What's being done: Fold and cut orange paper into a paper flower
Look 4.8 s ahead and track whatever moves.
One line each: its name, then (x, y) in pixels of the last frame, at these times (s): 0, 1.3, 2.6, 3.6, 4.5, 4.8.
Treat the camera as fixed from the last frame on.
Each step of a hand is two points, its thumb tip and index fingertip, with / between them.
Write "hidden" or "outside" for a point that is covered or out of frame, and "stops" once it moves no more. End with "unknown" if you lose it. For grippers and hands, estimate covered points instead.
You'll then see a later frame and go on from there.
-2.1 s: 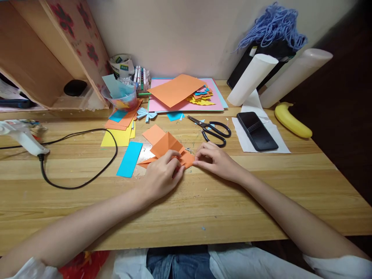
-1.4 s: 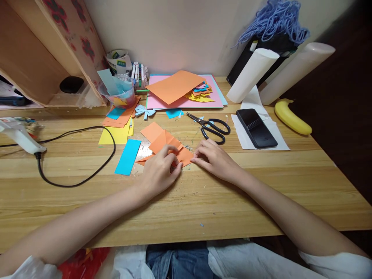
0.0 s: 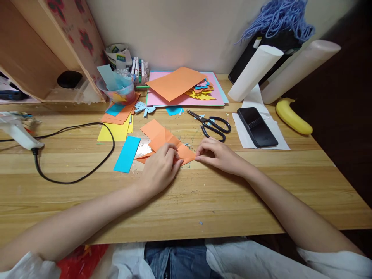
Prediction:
right hand: (197, 158)/(199, 158) (198, 158)/(198, 157) (191, 157)/(197, 157) (192, 157)/(198, 158) (192, 167)/(181, 167) (193, 164)/(190, 168)

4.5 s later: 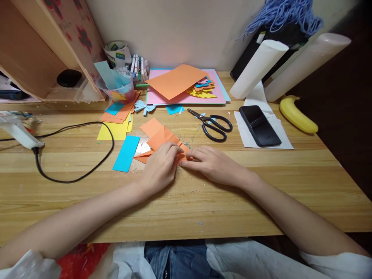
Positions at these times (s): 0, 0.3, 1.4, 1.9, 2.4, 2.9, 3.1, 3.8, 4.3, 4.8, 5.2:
folded orange paper: (167, 142) (167, 141) (168, 142) (163, 153) (171, 159) (164, 150) (163, 145) (151, 153) (135, 161) (169, 151) (190, 145)
left hand: (177, 157)/(182, 155) (175, 158)/(182, 155) (171, 159)/(182, 151) (163, 153)/(159, 126) (155, 162)/(178, 168) (137, 147)/(152, 157) (139, 146)/(153, 155) (136, 145)/(151, 154) (128, 133)/(148, 141) (142, 124)/(153, 105) (173, 145)/(166, 154)
right hand: (192, 166)/(181, 166) (193, 163)/(190, 167) (199, 153)/(193, 154) (202, 148)/(191, 147) (191, 153)/(187, 136) (188, 147)/(189, 143) (189, 142)/(190, 145) (114, 78)/(116, 79) (153, 148)/(152, 151) unknown

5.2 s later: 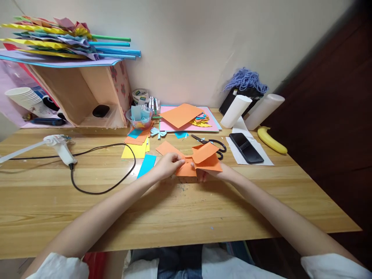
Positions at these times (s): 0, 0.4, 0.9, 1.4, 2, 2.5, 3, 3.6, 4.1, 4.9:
folded orange paper: (199, 160) (187, 160) (183, 157) (185, 161) (186, 161) (189, 161) (190, 161) (191, 160) (188, 157) (188, 155)
left hand: (186, 161)/(180, 168) (181, 165)/(176, 166) (172, 169)/(176, 168) (174, 167)/(175, 170) (177, 169)/(178, 171) (178, 169)/(182, 171) (178, 174)/(180, 178) (185, 178)/(182, 178) (186, 171)/(181, 175) (184, 172)/(182, 170)
right hand: (190, 165)/(196, 171) (189, 164)/(187, 167) (195, 172)/(186, 171) (189, 176)/(190, 175) (193, 178)/(192, 177) unknown

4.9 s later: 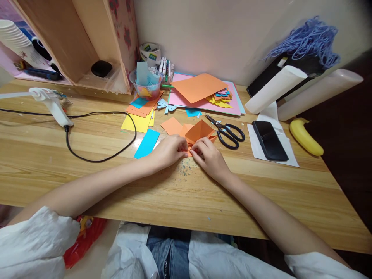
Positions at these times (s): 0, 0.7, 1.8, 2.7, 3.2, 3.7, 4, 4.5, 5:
left hand: (188, 155)/(186, 152) (184, 156)/(187, 150) (175, 154)/(186, 151) (177, 154)/(187, 152) (180, 160)/(187, 150) (181, 160)/(187, 150) (180, 159)/(186, 150) (184, 159)/(186, 150) (176, 157)/(186, 152)
right hand: (193, 151)/(192, 153) (193, 151)/(193, 152) (190, 158)/(186, 157) (188, 155)/(189, 156) (188, 155)/(190, 157) (187, 156)/(189, 156) (188, 155)/(189, 156) (188, 155)/(188, 151) (190, 153)/(190, 150)

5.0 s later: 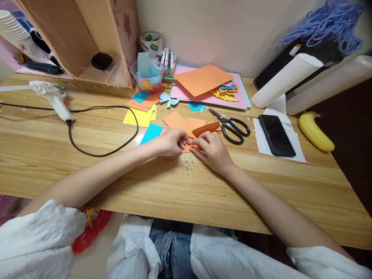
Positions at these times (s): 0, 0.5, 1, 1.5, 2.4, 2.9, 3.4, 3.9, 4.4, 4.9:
folded orange paper: (198, 133) (199, 136) (200, 136) (200, 136) (197, 136) (199, 134) (199, 131) (211, 129) (211, 133) (206, 132)
left hand: (179, 152)/(188, 147) (187, 151)/(187, 145) (181, 152)/(188, 145) (180, 153)/(188, 146) (174, 152)/(189, 147) (190, 147)/(186, 145) (197, 136)/(195, 120) (192, 132)/(202, 130) (216, 135)/(212, 134) (210, 137)/(209, 138)
right hand: (192, 148)/(192, 145) (197, 154)/(191, 154) (195, 153)/(192, 153) (194, 158)/(182, 156) (204, 150)/(204, 157) (206, 150)/(201, 155) (203, 147)/(198, 149) (231, 126)/(218, 130) (225, 127)/(220, 130) (221, 132)/(221, 135)

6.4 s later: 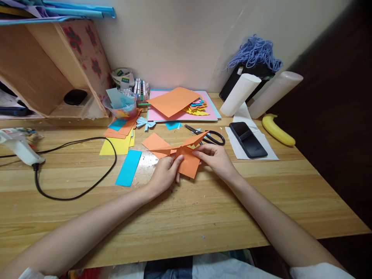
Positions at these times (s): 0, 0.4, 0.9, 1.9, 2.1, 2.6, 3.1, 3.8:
folded orange paper: (185, 156) (186, 155) (175, 145) (160, 122) (162, 125) (173, 140) (183, 150) (182, 150)
black scissors: (208, 136) (208, 136) (206, 138) (199, 171) (199, 170) (223, 138) (221, 142) (217, 142)
left hand: (184, 156)/(182, 172) (187, 158)/(184, 171) (176, 148)/(175, 167) (162, 128)/(160, 147) (165, 131)/(162, 148) (176, 141)/(170, 156) (182, 151)/(176, 161) (185, 155)/(181, 164)
right hand: (192, 152)/(193, 153) (195, 149)/(193, 151) (210, 144)/(211, 137) (209, 168)/(187, 178) (208, 168)/(188, 179) (205, 141)/(209, 141) (200, 146)/(210, 146) (199, 147)/(206, 148)

